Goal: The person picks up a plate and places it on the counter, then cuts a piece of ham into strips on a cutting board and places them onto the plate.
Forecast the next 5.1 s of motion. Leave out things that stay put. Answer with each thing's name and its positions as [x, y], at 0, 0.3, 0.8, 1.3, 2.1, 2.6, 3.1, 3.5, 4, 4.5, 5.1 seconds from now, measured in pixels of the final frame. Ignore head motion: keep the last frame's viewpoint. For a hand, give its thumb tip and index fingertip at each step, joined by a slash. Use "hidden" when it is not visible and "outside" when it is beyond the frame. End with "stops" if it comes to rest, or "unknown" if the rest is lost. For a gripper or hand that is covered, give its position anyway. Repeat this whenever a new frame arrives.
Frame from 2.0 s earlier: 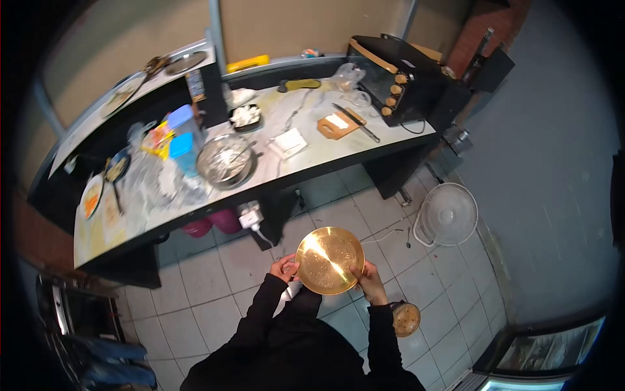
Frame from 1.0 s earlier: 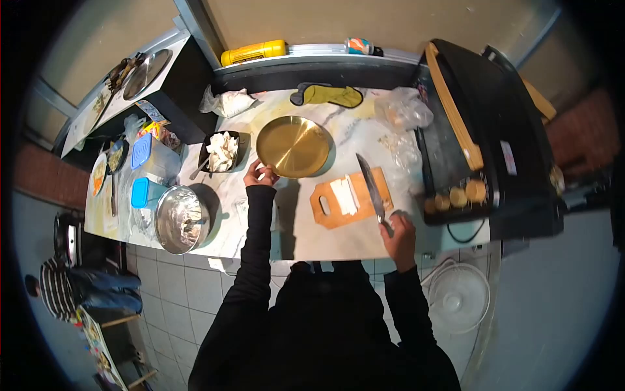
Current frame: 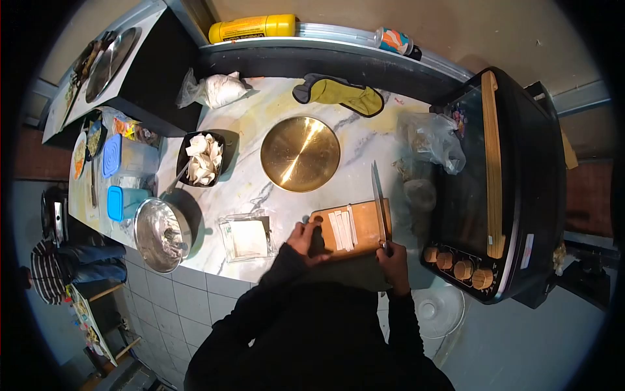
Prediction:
large kitchen knife: [380, 206] [380, 203] [382, 200] [373, 209] [369, 219] [364, 221] [363, 223] [375, 222] [369, 221] stops
wooden cutting board: [350, 230] [350, 227] [348, 215] [341, 219] stops
bunch of pale ham strips: [343, 229] [343, 229] [343, 229] [343, 229] [343, 229] [343, 229] [339, 213] [344, 214] [346, 215] [342, 215] [341, 218]
left hand: [327, 255]/[318, 218] [323, 258]/[322, 218] [320, 226]/[318, 203] [338, 223]/[333, 194] [320, 225]/[317, 203] [321, 223]/[317, 207] [324, 222]/[322, 205] [336, 220]/[338, 204] [333, 218]/[335, 205] [327, 210]/[328, 201] [325, 215]/[323, 207]
right hand: [380, 244]/[381, 249] [379, 242]/[381, 246] [382, 233]/[387, 237] [366, 245]/[369, 248] [371, 244]/[377, 240] [368, 246]/[371, 242] [368, 249]/[371, 243] stops

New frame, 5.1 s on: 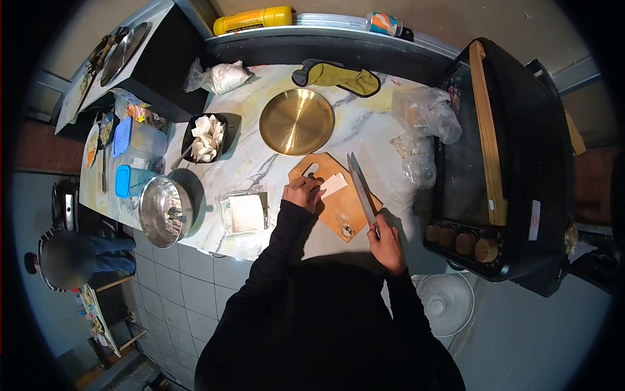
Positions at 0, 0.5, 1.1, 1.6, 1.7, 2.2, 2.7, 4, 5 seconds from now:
large kitchen knife: [364, 196] [368, 208] [366, 207] [321, 215] [323, 214] [339, 209] [325, 206] [318, 204] [326, 204]
pale ham strip: hidden hidden [321, 180] [288, 183] [288, 185] [302, 194] [303, 193] [303, 191] [301, 200]
left hand: [323, 190]/[320, 181] [322, 186]/[317, 183] [318, 182]/[315, 182] [286, 186]/[283, 184] [287, 188]/[285, 186] [299, 195]/[297, 192] [298, 197]/[298, 191] [296, 200]/[300, 191] [290, 210]/[292, 201]
right hand: [371, 227]/[373, 221] [377, 239]/[380, 232] [380, 238]/[384, 235] [343, 240]/[345, 232] [344, 239]/[346, 231] [354, 238]/[356, 233] [346, 240]/[335, 207] [349, 240]/[327, 206] [348, 233]/[337, 205]

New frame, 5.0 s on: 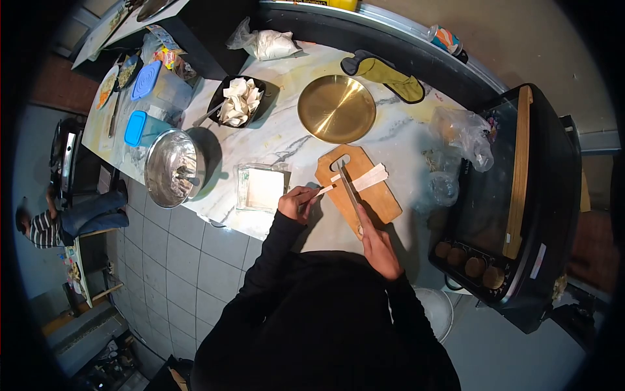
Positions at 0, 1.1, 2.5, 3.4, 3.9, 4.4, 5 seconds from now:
pale ham strip: [326, 189] [330, 184] [330, 185] [326, 185] [333, 183] [335, 179] [340, 178]
left hand: [313, 196]/[317, 187] [324, 189]/[326, 183] [323, 189]/[325, 183] [315, 193]/[318, 185] [327, 189]/[327, 185] [332, 185]/[327, 181] [343, 185]/[333, 172]

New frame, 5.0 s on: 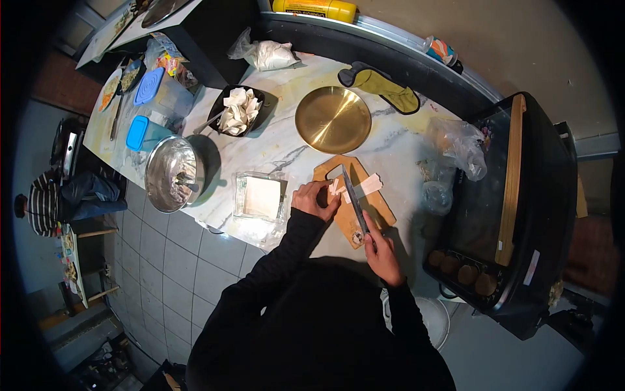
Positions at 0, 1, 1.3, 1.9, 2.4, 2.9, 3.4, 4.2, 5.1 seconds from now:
large kitchen knife: [356, 205] [365, 203] [365, 201] [371, 204] [372, 203] [375, 203] [379, 205] [381, 202] [391, 203]
pale ham strip: [335, 188] [337, 189] [338, 188] [339, 189] [337, 182] [338, 122] [337, 129] [348, 119] [343, 119]
left hand: [338, 194]/[328, 182] [336, 190]/[336, 179] [337, 189]/[339, 181] [336, 192]/[338, 176] [334, 185]/[335, 168] [334, 125]/[333, 116] [332, 132]/[333, 123] [342, 118]/[345, 110] [355, 189]/[359, 181]
right hand: [367, 236]/[366, 210] [372, 234]/[373, 207] [373, 231]/[375, 207] [377, 232]/[382, 207] [377, 232]/[381, 208] [379, 232]/[383, 206] [381, 232]/[388, 207] [383, 231]/[390, 206] [387, 230]/[397, 207]

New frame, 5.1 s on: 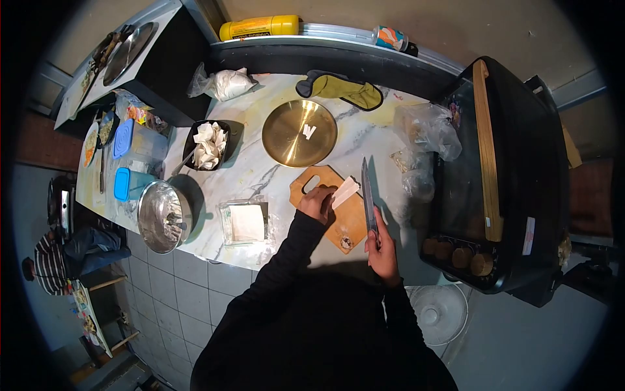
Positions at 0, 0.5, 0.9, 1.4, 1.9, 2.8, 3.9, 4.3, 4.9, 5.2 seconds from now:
large kitchen knife: [369, 202] [365, 204] [350, 209] [333, 218] [319, 214] [319, 214] [319, 217] [315, 211] [327, 208] [347, 197]
pale ham strip: hidden hidden [320, 199] [309, 205] [312, 203] [313, 202] [312, 202] [315, 205] [302, 212] [315, 207]
left hand: [332, 197]/[334, 188] [328, 199]/[329, 188] [307, 204]/[303, 192] [295, 213]/[290, 202] [300, 211]/[297, 209] [301, 210]/[299, 209] [297, 210]/[295, 209] [300, 214]/[298, 213] [295, 215]/[294, 210] [311, 208]/[308, 204]
right hand: [371, 230]/[376, 206] [368, 231]/[372, 205] [360, 235]/[361, 210] [346, 241]/[339, 217] [343, 249]/[330, 221] [346, 248]/[329, 220] [346, 251]/[325, 222] [344, 246]/[324, 216] [342, 235]/[335, 208] [358, 223]/[355, 197]

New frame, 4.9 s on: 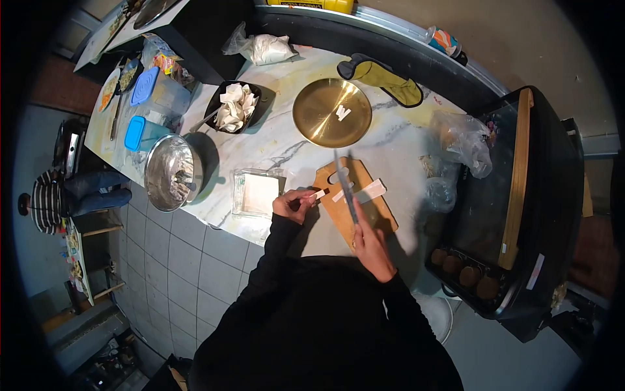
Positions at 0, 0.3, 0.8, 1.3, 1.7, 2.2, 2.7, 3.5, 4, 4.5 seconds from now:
large kitchen knife: [349, 196] [372, 190] [373, 199] [360, 208] [361, 207] [364, 208] [362, 208] [340, 207] stops
pale ham strip: [320, 195] [335, 193] [343, 194] [338, 195] [341, 195] [342, 193] [335, 195] [319, 193] stops
left hand: [312, 196]/[312, 191] [330, 193]/[328, 188] [338, 200]/[336, 192] [328, 199]/[330, 190] [330, 199]/[335, 188] [331, 196]/[337, 186] [326, 200]/[328, 193] [317, 198]/[317, 187] stops
right hand: [357, 228]/[357, 198] [376, 219]/[380, 192] [375, 226]/[381, 201] [370, 234]/[371, 209] [370, 236]/[372, 209] [371, 237]/[373, 210] [370, 237]/[371, 210] [358, 241]/[354, 212] [357, 242]/[350, 213] [357, 242]/[349, 212]

